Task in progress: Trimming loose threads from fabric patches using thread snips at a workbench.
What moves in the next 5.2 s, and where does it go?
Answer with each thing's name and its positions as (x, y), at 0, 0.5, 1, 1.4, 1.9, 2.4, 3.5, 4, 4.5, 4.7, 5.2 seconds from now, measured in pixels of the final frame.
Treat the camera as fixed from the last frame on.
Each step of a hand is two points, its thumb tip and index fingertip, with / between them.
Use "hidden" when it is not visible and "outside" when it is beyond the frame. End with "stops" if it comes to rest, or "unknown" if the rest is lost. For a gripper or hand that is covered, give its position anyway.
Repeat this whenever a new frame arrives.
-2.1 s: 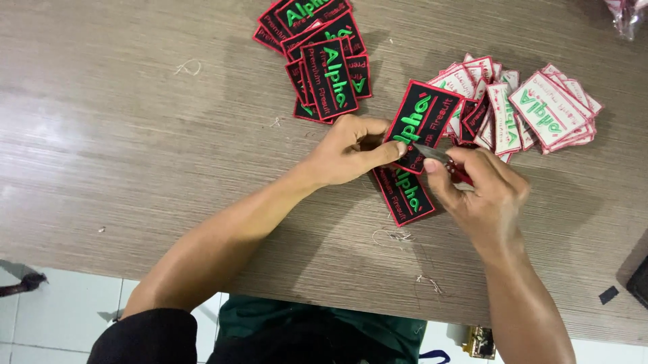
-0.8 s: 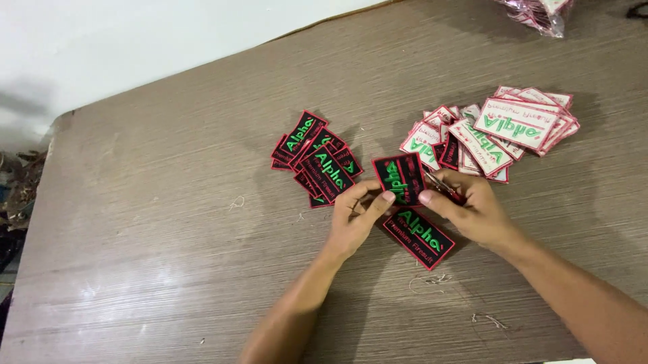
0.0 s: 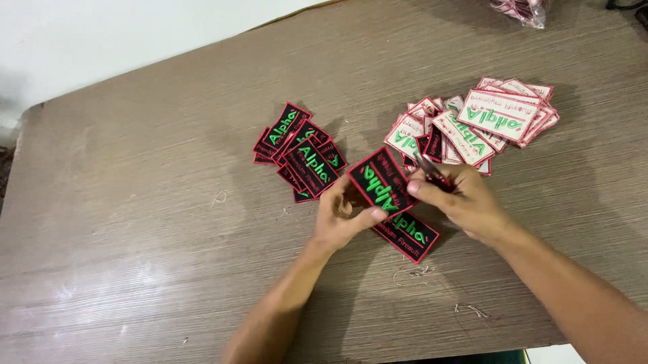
red-handled thread snips: (434, 174) (439, 169) (426, 182) (446, 185) (431, 184) (434, 185) (404, 237) (414, 184) (421, 189) (430, 175) (474, 148)
black Alpha patch with white backing: (384, 183) (358, 187) (361, 188) (373, 194) (360, 188) (367, 192) (372, 192) (364, 190) (368, 205) (375, 206) (424, 156)
left hand: (397, 213)/(385, 174) (379, 191)/(370, 181) (384, 194)/(368, 175) (378, 195)/(375, 194) (360, 189)/(360, 191) (363, 193)/(365, 198) (369, 179)/(368, 177) (361, 177)/(365, 171) (371, 191)/(377, 189) (375, 191)/(382, 189) (381, 202)/(389, 197)
right hand: (404, 183)/(408, 186) (410, 171)/(405, 185) (394, 195)/(398, 194) (417, 183)/(426, 171) (413, 186)/(421, 195) (412, 182)/(418, 188) (392, 231)/(373, 224) (402, 192)/(412, 181) (401, 189)/(413, 183) (414, 180)/(420, 168) (451, 141)/(455, 159)

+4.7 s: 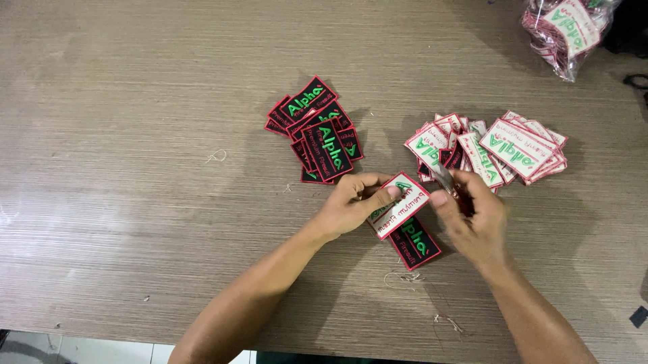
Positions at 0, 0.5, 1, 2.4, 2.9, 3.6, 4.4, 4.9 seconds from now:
red-handled thread snips: (454, 188) (500, 173) (474, 170) (437, 200) (427, 208) (407, 255) (479, 202) (453, 186)
black Alpha patch with white backing: (396, 205) (448, 168) (425, 172) (422, 174) (426, 182) (426, 178) (421, 174) (408, 177)
left hand: (401, 191)/(406, 190) (400, 203)/(408, 200) (393, 184)/(396, 180) (393, 186)/(396, 183) (393, 189)/(396, 189) (390, 185)/(393, 184) (386, 186)/(386, 186) (390, 183)/(390, 174)
right hand: (438, 189)/(444, 179) (480, 161)/(477, 179) (470, 176)/(474, 170) (413, 208)/(430, 189) (414, 208)/(429, 202) (397, 226)/(383, 214) (440, 183)/(475, 177) (450, 192)/(460, 180)

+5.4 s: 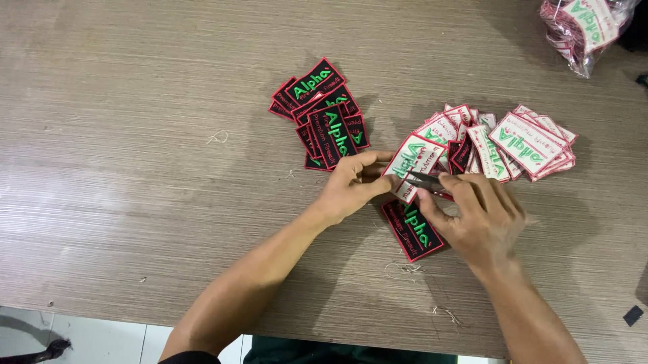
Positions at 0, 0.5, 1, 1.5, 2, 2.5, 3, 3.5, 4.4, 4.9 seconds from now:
red-handled thread snips: (436, 186) (441, 185) (444, 183) (449, 198) (428, 203) (438, 196) (450, 190) (496, 170) (469, 185) (478, 203)
black Alpha patch with white backing: (413, 168) (412, 173) (413, 174) (411, 168) (411, 165) (417, 174) (418, 197) (422, 196) (417, 179) (424, 168)
left hand: (396, 182)/(400, 160) (398, 182)/(402, 159) (399, 185)/(404, 168) (399, 180)/(405, 161) (397, 178)/(401, 159) (399, 183)/(408, 166) (406, 199)/(419, 185) (402, 199)/(415, 190) (398, 167)/(410, 177) (382, 156)/(409, 176)
right hand: (424, 185)/(443, 180) (427, 190)/(449, 187) (428, 188)/(448, 181) (425, 199)/(443, 187) (415, 206)/(433, 201) (398, 206)/(426, 177) (417, 185)/(433, 182) (465, 155)/(459, 165) (436, 175)/(444, 182) (457, 185)/(457, 186)

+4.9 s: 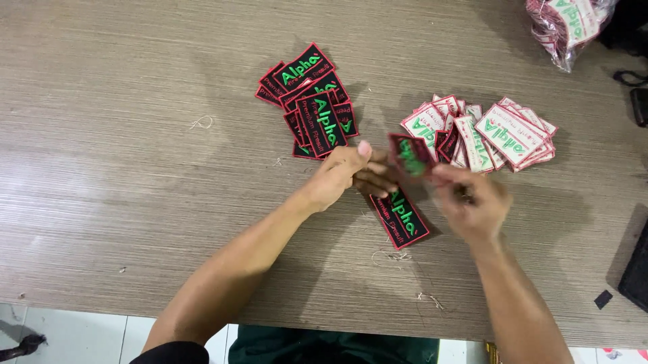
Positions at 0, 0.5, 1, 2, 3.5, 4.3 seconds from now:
red-handled thread snips: (464, 192) (462, 171) (448, 168) (429, 174) (436, 169) (426, 173)
black Alpha patch with white backing: (413, 158) (396, 194) (387, 151) (391, 160) (383, 175) (378, 180)
left hand: (372, 144)/(399, 165) (393, 184)/(374, 193) (387, 156)/(390, 142) (389, 173)/(395, 164) (386, 176)/(396, 160) (390, 169)/(362, 182)
right hand: (444, 174)/(444, 176) (432, 157)/(428, 158) (418, 160)/(422, 161) (415, 175)/(433, 166) (423, 167)/(442, 159) (411, 174)/(434, 166)

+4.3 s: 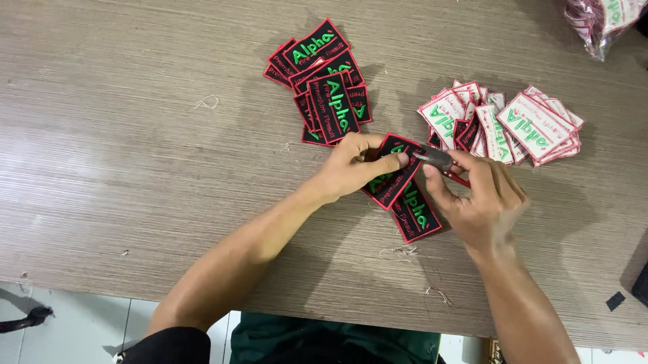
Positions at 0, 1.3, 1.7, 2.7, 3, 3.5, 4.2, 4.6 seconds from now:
red-handled thread snips: (446, 165) (461, 157) (460, 157) (453, 174) (512, 160) (499, 177) (551, 163) (551, 155)
black Alpha patch with white backing: (393, 171) (397, 169) (397, 167) (348, 110) stops
black Alpha patch with red border: (413, 207) (413, 207) (413, 207) (407, 192) (456, 161) (440, 175) (432, 183) (432, 171)
left hand: (407, 159)/(376, 172) (396, 149)/(396, 161) (387, 153)/(396, 150) (417, 170)/(412, 116) (413, 173)/(413, 191) (415, 170)/(422, 164) (416, 175)/(411, 177) (410, 163)/(408, 168)
right hand: (430, 166)/(454, 158) (451, 152)/(461, 150) (447, 154)/(458, 150) (425, 178)/(436, 169) (496, 145)/(503, 149) (472, 146)/(474, 153) (516, 138)/(506, 143) (532, 140)/(526, 140)

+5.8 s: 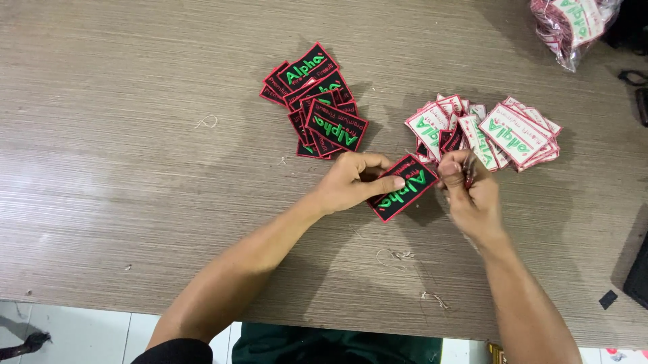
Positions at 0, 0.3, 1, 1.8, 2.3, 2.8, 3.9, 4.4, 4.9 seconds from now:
red-handled thread snips: (470, 174) (470, 177) (462, 182) (455, 183) (451, 176) (448, 178) (465, 184) (454, 178) (489, 162)
black Alpha patch with red border: (402, 187) (401, 187) (385, 177) (385, 177) (386, 177) (384, 178) (386, 178) (387, 190) (390, 200)
left hand: (400, 183)/(402, 177) (405, 181)/(406, 175) (389, 168)/(394, 158) (387, 169)/(392, 157) (389, 167)/(394, 156) (390, 169)/(395, 157) (390, 169)/(395, 158) (391, 181)/(402, 155) (397, 193)/(412, 170)
right hand: (447, 158)/(438, 169) (444, 159)/(442, 167) (438, 173)/(440, 185) (432, 172)/(439, 183) (435, 173)/(450, 175) (429, 174)/(450, 173) (445, 165)/(434, 189) (425, 177)/(422, 170) (472, 148)/(459, 160)

